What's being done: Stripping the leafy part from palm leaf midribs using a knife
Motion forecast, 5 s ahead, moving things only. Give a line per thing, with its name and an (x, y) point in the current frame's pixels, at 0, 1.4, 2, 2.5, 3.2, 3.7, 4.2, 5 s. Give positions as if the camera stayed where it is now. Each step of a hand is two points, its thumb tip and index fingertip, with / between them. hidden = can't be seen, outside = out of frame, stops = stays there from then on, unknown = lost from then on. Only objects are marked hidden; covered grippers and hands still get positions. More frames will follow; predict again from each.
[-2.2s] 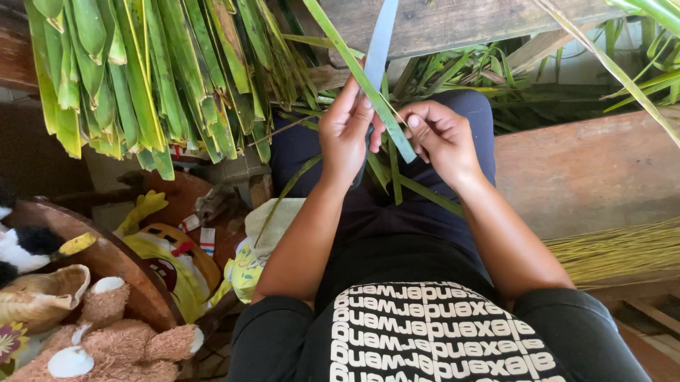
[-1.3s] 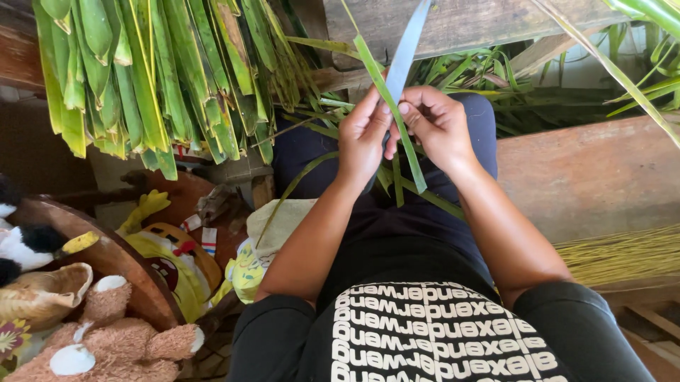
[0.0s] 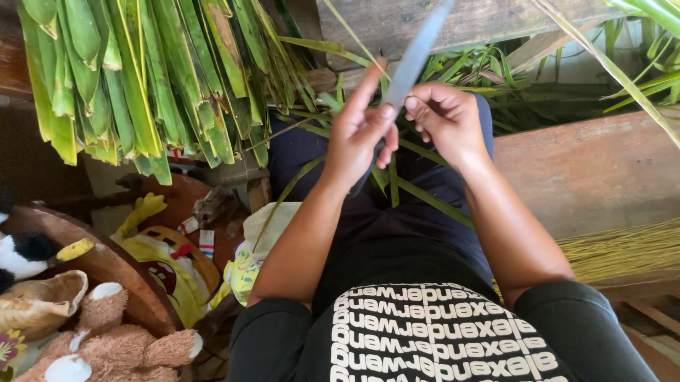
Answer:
black-handled knife: (395, 98) (366, 112) (408, 146) (404, 141) (389, 131) (397, 134) (381, 127) (365, 121)
palm leaf midrib: (372, 58) (337, 79) (354, 82) (353, 83) (353, 76) (356, 75) (356, 78) (340, 86)
left hand: (392, 108)/(381, 60) (364, 121)/(355, 87) (404, 152)/(402, 111) (399, 143)/(399, 111) (386, 137)/(380, 107) (393, 142)/(388, 109) (381, 136)/(374, 106) (364, 127)/(340, 92)
right hand: (410, 103)/(405, 103) (413, 131)/(410, 143) (426, 123)/(421, 128) (418, 125)/(421, 133) (411, 134)/(407, 146) (404, 130)/(403, 140) (406, 148)/(397, 136) (405, 147)/(399, 141)

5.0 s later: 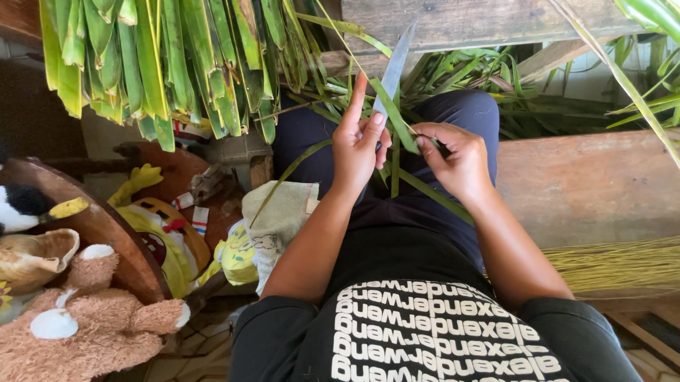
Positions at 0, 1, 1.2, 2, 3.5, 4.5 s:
black-handled knife: (381, 108) (413, 127) (418, 128) (418, 133) (420, 131) (399, 118)
palm leaf midrib: (361, 70) (380, 61) (380, 63) (365, 72) (383, 50) (352, 49)
left hand: (379, 115)/(360, 76) (410, 133)/(410, 90) (414, 136)/(419, 95) (415, 141)/(419, 103) (420, 138)/(416, 99) (397, 122)/(387, 81)
right hand: (419, 138)/(413, 131) (428, 123)/(426, 125) (436, 120)/(431, 128) (429, 125)/(428, 125) (433, 125)/(429, 127) (432, 118)/(427, 113)

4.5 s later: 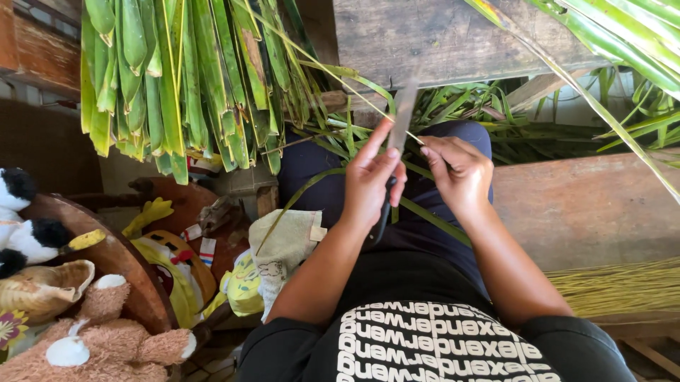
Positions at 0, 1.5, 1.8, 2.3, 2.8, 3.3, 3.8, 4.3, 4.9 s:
black-handled knife: (395, 149) (398, 153) (367, 140) (418, 162) (397, 153) (415, 159) (391, 147) (417, 159) (395, 148)
palm leaf midrib: (351, 89) (354, 98) (368, 95) (389, 94) (376, 99) (385, 100) (368, 101) (388, 98) (369, 100)
left hand: (394, 152)/(383, 116) (398, 155)/(390, 122) (368, 145)/(352, 112) (413, 171)/(412, 132) (395, 159)/(390, 124) (413, 167)/(409, 129) (392, 148)/(382, 110) (414, 166)/(410, 128) (394, 156)/(386, 120)
right hand: (427, 148)/(421, 143) (427, 151)/(423, 148) (432, 154)/(427, 152) (431, 145)/(426, 146) (431, 157)/(425, 156) (432, 154)/(426, 153) (431, 166)/(424, 161) (425, 145)/(423, 148) (432, 160)/(428, 158)

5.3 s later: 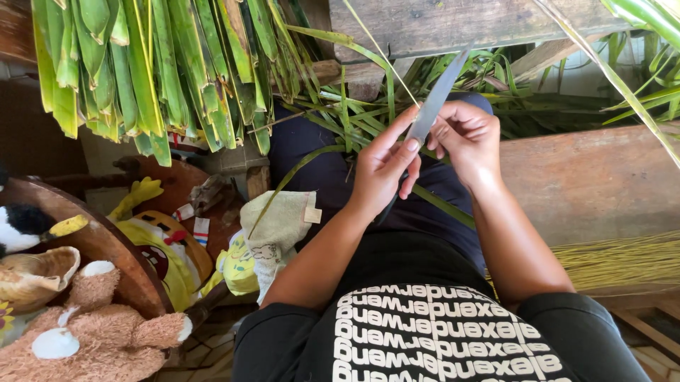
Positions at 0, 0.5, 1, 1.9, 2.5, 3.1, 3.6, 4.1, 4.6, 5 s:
black-handled knife: (418, 133) (396, 120) (423, 133) (403, 110) (423, 124) (415, 118) (392, 105) (411, 116) (397, 109) (425, 134)
palm leaf midrib: (388, 64) (373, 66) (395, 61) (381, 61) (405, 61) (399, 60) (383, 64) (397, 60) (382, 68) (403, 68)
left hand: (414, 143)/(413, 103) (393, 132)/(385, 91) (419, 144)/(417, 102) (400, 120)/(396, 75) (420, 132)/(418, 89) (413, 127)/(410, 85) (393, 116)/(386, 72) (408, 126)/(403, 83) (396, 118)/(384, 71) (421, 145)/(424, 100)
right hand: (431, 118)/(427, 118) (432, 137)/(429, 136) (434, 117)/(431, 117) (439, 135)/(434, 131) (435, 111)/(430, 112) (435, 119)/(429, 115) (434, 140)/(429, 139) (428, 119)/(424, 116) (434, 130)/(430, 128) (440, 118)/(438, 119)

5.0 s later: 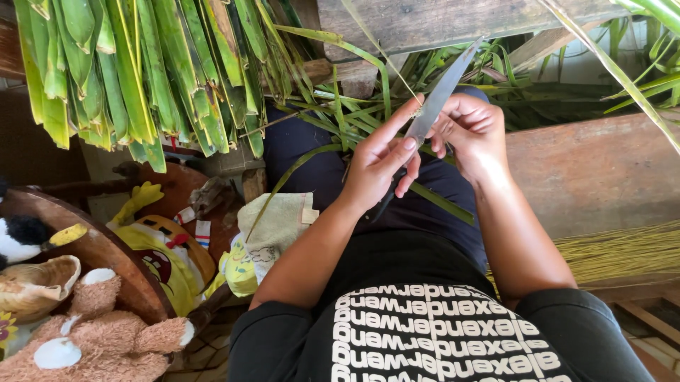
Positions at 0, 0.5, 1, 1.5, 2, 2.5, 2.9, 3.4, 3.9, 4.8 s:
black-handled knife: (416, 132) (416, 133) (413, 128) (396, 112) (411, 128) (410, 128) (398, 118) (397, 117) (389, 112) (376, 101)
palm leaf midrib: (391, 66) (371, 68) (377, 66) (375, 56) (388, 68) (389, 67) (383, 65) (387, 65) (380, 68) (375, 82)
left hand: (412, 143)/(413, 97) (412, 145)/(412, 100) (409, 139)/(408, 97) (395, 122)/(386, 76) (408, 138)/(406, 92) (405, 137)/(403, 92) (393, 128)/(387, 80) (393, 127)/(388, 80) (387, 121)/(380, 76) (377, 113)/(367, 67)
right hand: (432, 114)/(430, 115) (428, 114)/(430, 114) (425, 111)/(428, 117) (421, 118)/(421, 112) (423, 107)/(422, 110) (422, 113)/(421, 116) (419, 119)/(417, 119) (418, 115)/(413, 112) (415, 120)/(412, 121) (411, 124)/(412, 125)

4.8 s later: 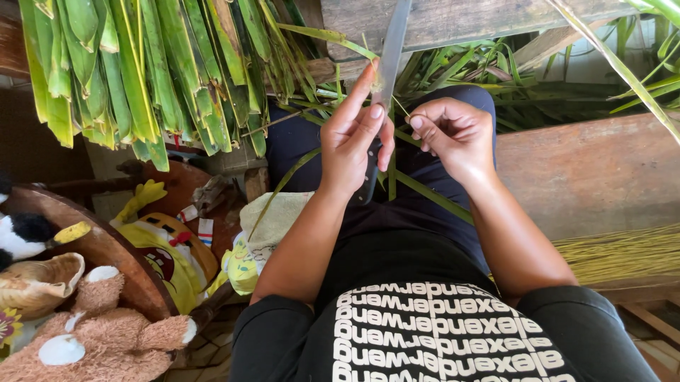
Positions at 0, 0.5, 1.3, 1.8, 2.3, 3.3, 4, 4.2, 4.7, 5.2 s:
black-handled knife: (380, 100) (374, 94) (340, 80) (414, 120) (406, 114) (380, 96) (416, 121) (369, 85) (428, 131) (416, 126)
palm leaf midrib: (379, 81) (381, 82) (402, 77) (397, 66) (396, 71) (382, 78) (406, 83) (378, 81) (368, 76) (348, 71)
left hand: (381, 112)/(371, 65) (375, 105)/(366, 58) (344, 95)/(321, 47) (410, 131)/(406, 80) (403, 124)/(399, 76) (379, 110)/(372, 64) (414, 132)/(408, 81) (365, 101)/(351, 59) (422, 144)/(426, 99) (411, 133)/(407, 86)
right hand: (415, 123)/(416, 124) (419, 122)/(420, 122) (435, 112)/(434, 113) (431, 102)/(430, 106) (424, 107)/(425, 109) (414, 117)/(412, 116) (430, 112)/(425, 114) (430, 120)/(423, 117) (433, 124)/(434, 123) (430, 123)/(429, 120)

